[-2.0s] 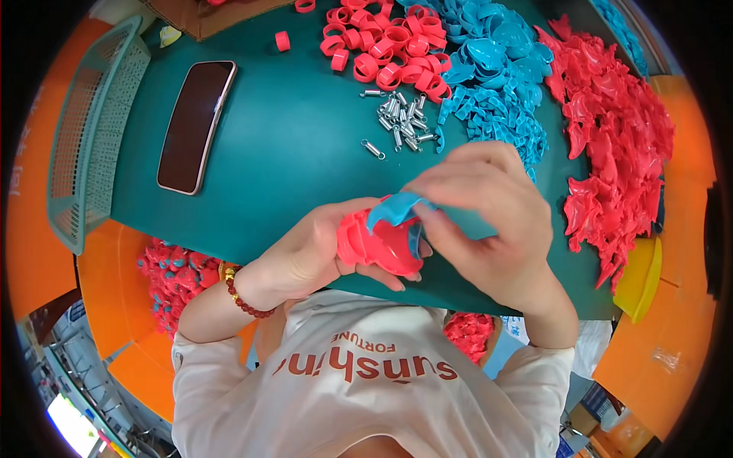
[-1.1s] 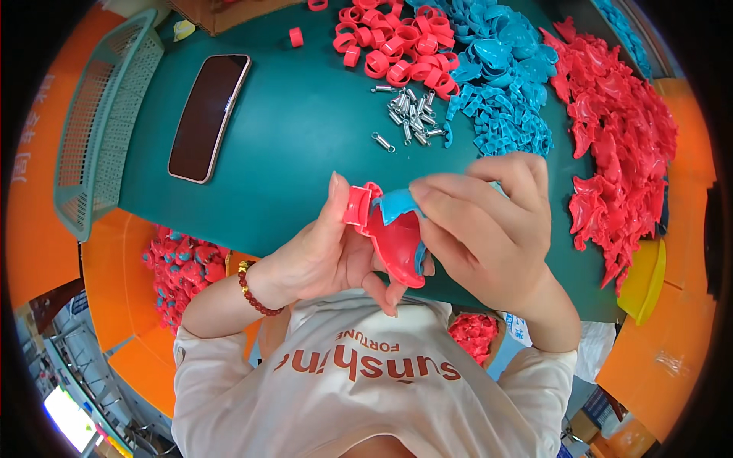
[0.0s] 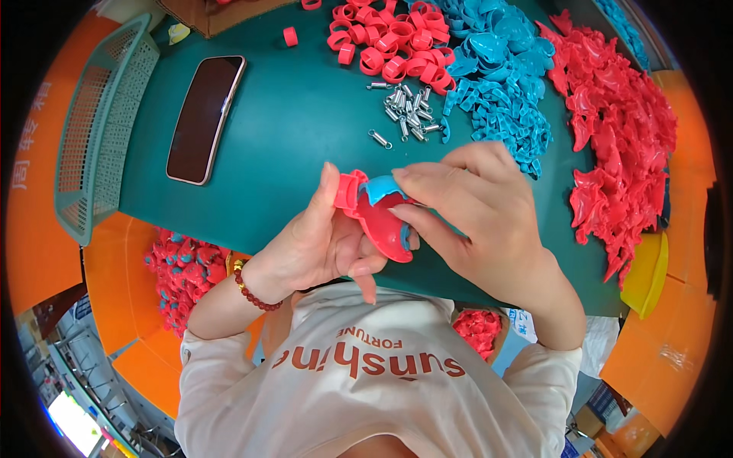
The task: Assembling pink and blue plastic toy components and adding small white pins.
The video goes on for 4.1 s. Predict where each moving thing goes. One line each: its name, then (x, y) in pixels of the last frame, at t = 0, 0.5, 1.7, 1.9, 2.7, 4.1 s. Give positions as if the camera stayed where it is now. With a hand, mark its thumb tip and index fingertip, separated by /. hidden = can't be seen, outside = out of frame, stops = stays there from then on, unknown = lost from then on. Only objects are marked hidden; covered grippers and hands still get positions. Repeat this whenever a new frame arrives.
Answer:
pink toy shell with spring: (379, 220) (392, 227) (377, 247) (375, 250) (357, 237) (400, 273)
blue domed plastic cover: (383, 188) (390, 196) (384, 209) (385, 212) (348, 212) (405, 255)
left hand: (315, 154)/(410, 204) (314, 159)/(398, 194) (323, 164)/(395, 213) (318, 166)/(398, 228) (314, 184)/(367, 193) (402, 229)/(433, 230)
right hand: (418, 201)/(410, 183) (426, 213)/(416, 188) (421, 234)/(397, 201) (422, 237)/(397, 198) (413, 240)/(392, 217) (435, 254)/(416, 236)

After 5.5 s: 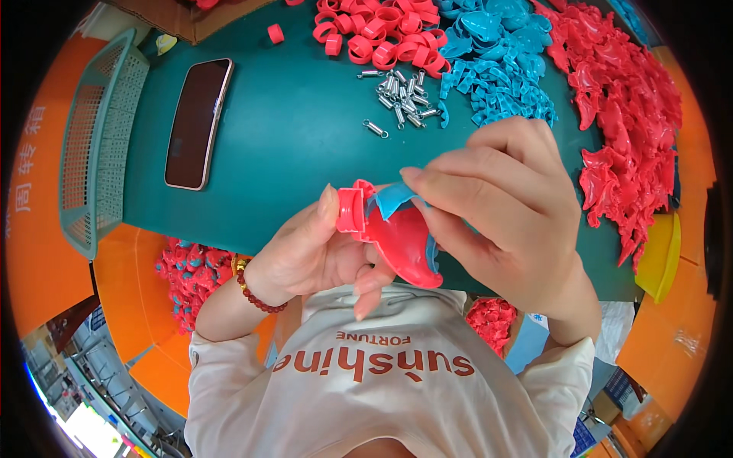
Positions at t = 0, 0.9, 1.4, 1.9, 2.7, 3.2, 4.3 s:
pink toy shell with spring: (399, 239) (402, 260) (393, 202) (403, 229) (414, 235) (416, 210) (390, 204)
blue domed plastic cover: (393, 199) (389, 241) (367, 194) (381, 218) (366, 223) (383, 213) (395, 230)
pink toy shell half: hidden hidden hidden hidden (454, 179) (427, 157) (426, 208)
left hand: (303, 168)/(403, 216) (360, 187)/(420, 215) (346, 184)/(393, 166) (371, 212)/(403, 200) (330, 215)/(415, 182) (361, 201)/(403, 170) (398, 272)/(396, 165)
right hand: (438, 204)/(423, 182) (432, 221)/(394, 214) (433, 192)/(427, 169) (418, 221)/(419, 211) (475, 207)/(466, 166) (410, 213)/(457, 116) (418, 280)/(429, 141)

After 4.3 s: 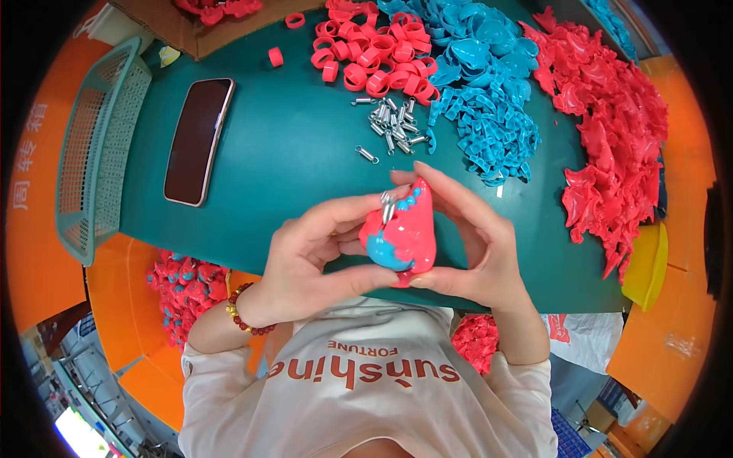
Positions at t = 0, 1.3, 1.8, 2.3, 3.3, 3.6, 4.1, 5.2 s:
pink toy shell with spring: (380, 227) (428, 210) (436, 198) (462, 173) (436, 218) (402, 232) (364, 239) hidden
blue domed plastic cover: (385, 251) (445, 235) (443, 219) (476, 199) (451, 244) hidden hidden hidden
pink toy shell half: (413, 230) (434, 263) (442, 243) (462, 223) (439, 270) (400, 256) (361, 260) hidden
pink plastic ring: hidden hidden hidden (421, 141) (397, 244) hidden hidden hidden
left hand: (387, 289)/(386, 191) (375, 272)/(387, 206) (368, 122)/(369, 98) (409, 164)/(418, 141) (380, 265)/(386, 232) (395, 293)/(423, 207) (360, 288)/(361, 228) (254, 16)/(254, 10)
right hand: (405, 296)/(417, 167) (414, 293)/(435, 196) (416, 272)/(433, 186) (429, 245)/(470, 158) (408, 292)/(434, 197) (401, 285)/(415, 212) (383, 273)/(373, 231) (381, 174)/(379, 159)

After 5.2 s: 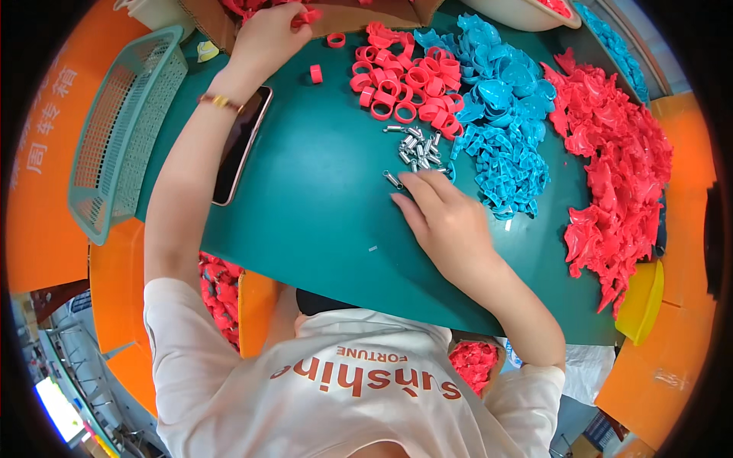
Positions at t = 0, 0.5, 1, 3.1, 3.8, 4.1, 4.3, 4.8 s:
pink toy shell with spring: (302, 17) (382, 229) (386, 218) (409, 248) (406, 255) (385, 222) (382, 217) (394, 225)
small metal spring: (393, 180) (426, 221) (423, 220) (427, 197) stops
small blue toothed insert: hidden hidden hidden (426, 237) (433, 248) (414, 234) (406, 227) (416, 241)
left hand: (299, 29)/(299, 22) (369, 272)/(367, 255) (376, 259)/(377, 250) (407, 285)/(407, 272) (403, 291)/(417, 240) (381, 255)/(386, 190) (364, 211)/(380, 182) (378, 219)/(393, 187)
right hand: (404, 200)/(404, 185) (429, 228)/(431, 210) (430, 233)/(437, 222) (438, 251)/(441, 243) (426, 273)/(425, 271) (430, 246)/(423, 242) (513, 124)/(513, 108) (517, 109)/(514, 92)

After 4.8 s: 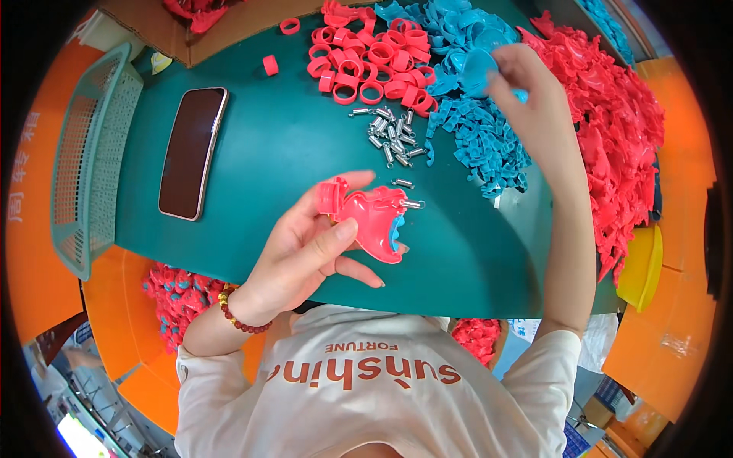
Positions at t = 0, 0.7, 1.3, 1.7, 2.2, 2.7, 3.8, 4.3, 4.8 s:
pink toy shell with spring: (370, 218) (379, 235) (376, 241) (375, 241) (371, 242) (387, 275) (386, 257) (388, 267) (355, 243)
small blue toothed insert: (396, 232) (408, 250) (402, 261) (399, 259) (397, 256) (410, 270) (403, 237) (403, 253) (389, 225)
blue domed plastic cover: (515, 94) (404, 202) (386, 214) (376, 213) (372, 213) (372, 248) (355, 247) (352, 262) (353, 269)
pink toy shell half: hidden hidden hidden hidden hidden hidden (420, 211) (420, 223) (398, 258)
left hand: (350, 216)/(366, 175) (368, 242)/(376, 183) (366, 244)/(376, 191) (366, 241)/(372, 187) (363, 252)/(375, 199) (364, 255)/(395, 235) (361, 276)/(389, 217) (343, 284)/(393, 228) (370, 298)/(370, 205)
right hand: (496, 76)/(491, 58) (423, 210)/(416, 189) (416, 220)/(393, 199) (418, 216)/(391, 203) (404, 217)/(387, 206) (465, 179)/(435, 152) (435, 228)/(441, 166) (424, 261)/(434, 173) (387, 307)/(409, 189)

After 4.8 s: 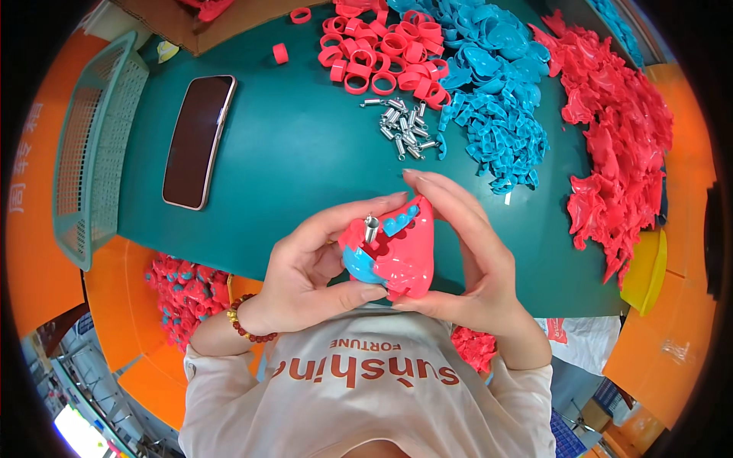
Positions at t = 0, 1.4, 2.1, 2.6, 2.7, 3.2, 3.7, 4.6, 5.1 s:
pink toy shell with spring: (364, 237) (371, 252) (408, 224) (432, 205) (430, 204) (462, 184) (443, 209) hidden hidden
blue domed plastic cover: (362, 264) (392, 253) (423, 252) (441, 228) (438, 228) (476, 211) (452, 238) hidden hidden
pink toy shell half: (409, 254) (418, 250) (416, 279) (436, 251) (435, 252) (462, 238) (443, 263) hidden hidden
pink plastic ring: (356, 81) (356, 81) (356, 81) (356, 81) (355, 81) (410, 199) (403, 231) hidden hidden
left hand: (378, 294)/(381, 198) (386, 304)/(393, 199) (381, 293)/(405, 223) (348, 120)/(362, 86) (337, 96)/(349, 77) (396, 219)/(415, 167) (386, 255)/(404, 207) (188, 310)/(188, 287) (199, 29)/(201, 23)
right hand: (395, 303)/(421, 183) (399, 300)/(399, 208) (409, 297)/(424, 210) (416, 273)/(437, 194) (414, 268)/(440, 190) (437, 264)/(472, 168) (417, 288)/(439, 195) (398, 283)/(384, 244) (405, 259)/(395, 246)

